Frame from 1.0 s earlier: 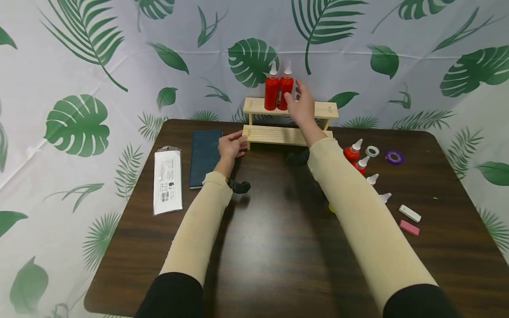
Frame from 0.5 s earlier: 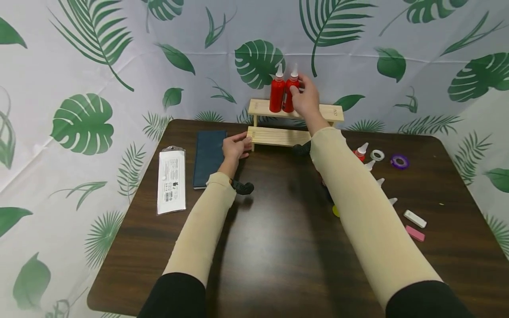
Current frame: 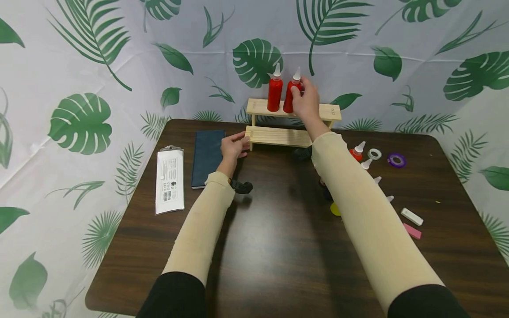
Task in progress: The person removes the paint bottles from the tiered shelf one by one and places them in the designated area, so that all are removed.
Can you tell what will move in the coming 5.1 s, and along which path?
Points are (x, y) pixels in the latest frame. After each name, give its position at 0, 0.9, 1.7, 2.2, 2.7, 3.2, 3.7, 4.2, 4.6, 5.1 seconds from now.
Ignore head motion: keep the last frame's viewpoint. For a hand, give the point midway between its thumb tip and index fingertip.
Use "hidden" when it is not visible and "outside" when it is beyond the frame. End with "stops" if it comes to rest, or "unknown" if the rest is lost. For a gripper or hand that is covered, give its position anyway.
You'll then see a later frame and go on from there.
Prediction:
red paint bottle with white cap: (293, 95) (288, 143) (353, 223) (356, 219) (357, 217) (364, 213) stops
red paint bottle with white cap: (274, 93) (274, 93) (274, 93) (274, 93) (274, 93) (274, 93) (274, 93) (274, 93) (275, 93) (292, 118)
right hand: (298, 81) (297, 133) (365, 217) (369, 213) (377, 210) (318, 182) (282, 113) (281, 79) (275, 83) (296, 107)

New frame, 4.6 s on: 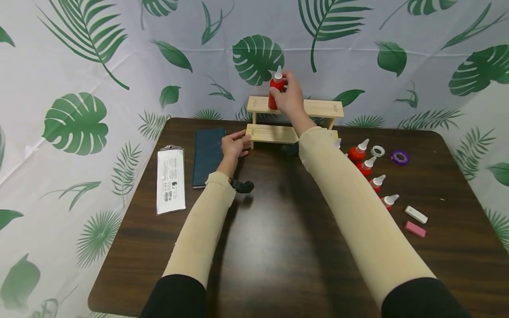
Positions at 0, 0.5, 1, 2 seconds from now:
red paint bottle with white cap: (276, 91) (293, 118) (313, 173) (318, 184)
right hand: (276, 81) (299, 107) (317, 164) (324, 176)

